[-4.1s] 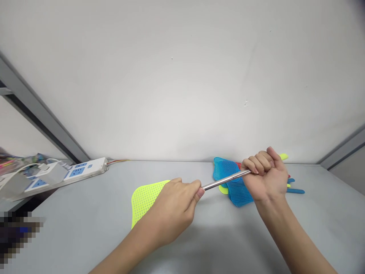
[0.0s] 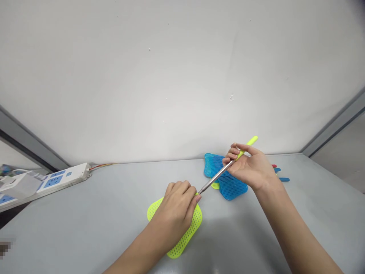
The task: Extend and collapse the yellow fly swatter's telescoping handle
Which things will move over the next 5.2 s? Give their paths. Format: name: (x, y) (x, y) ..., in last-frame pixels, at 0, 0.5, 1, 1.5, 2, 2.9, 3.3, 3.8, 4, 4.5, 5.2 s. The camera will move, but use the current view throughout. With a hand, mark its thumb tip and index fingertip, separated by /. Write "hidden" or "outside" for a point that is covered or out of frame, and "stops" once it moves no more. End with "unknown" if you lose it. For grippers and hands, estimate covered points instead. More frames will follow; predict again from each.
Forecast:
yellow telescoping fly swatter: (205, 187) (205, 195) (205, 190) (199, 198) (202, 197) (204, 197) (202, 191) (203, 195) (205, 194) (202, 197) (197, 199)
left hand: (197, 197)/(196, 208) (200, 204)/(199, 215) (191, 198)/(196, 210) (191, 202)/(190, 221) (194, 203)/(192, 220) (203, 194)/(203, 217) (200, 198)/(196, 213) (203, 196)/(195, 213) (206, 195)/(198, 213) (206, 194)/(201, 215) (201, 196)/(192, 215)
right hand: (238, 146)/(239, 147) (243, 142)/(245, 148) (260, 144)/(259, 160) (253, 149)/(252, 164) (250, 150)/(250, 165) (235, 145)/(236, 153) (221, 153)/(220, 154) (227, 158)/(227, 165) (231, 156)/(229, 164) (222, 163)/(221, 172) (209, 167)/(211, 173)

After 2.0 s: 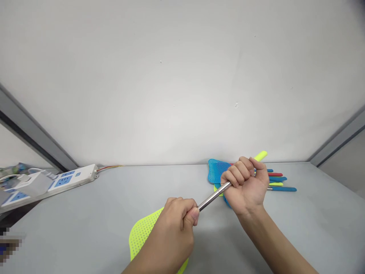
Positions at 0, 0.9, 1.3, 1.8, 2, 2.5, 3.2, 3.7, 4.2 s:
left hand: (195, 211)/(192, 227) (204, 203)/(203, 226) (201, 205)/(197, 220) (204, 204)/(196, 220) (207, 203)/(199, 220) (207, 203)/(202, 223) (202, 204)/(192, 222) (202, 204)/(192, 221) (203, 202)/(193, 218)
right hand: (252, 160)/(251, 176) (237, 154)/(238, 162) (224, 161)/(222, 162) (230, 166)/(229, 173) (233, 165)/(231, 172) (224, 171)/(223, 181) (211, 174)/(213, 180) (210, 172)/(211, 174) (212, 170)/(215, 172)

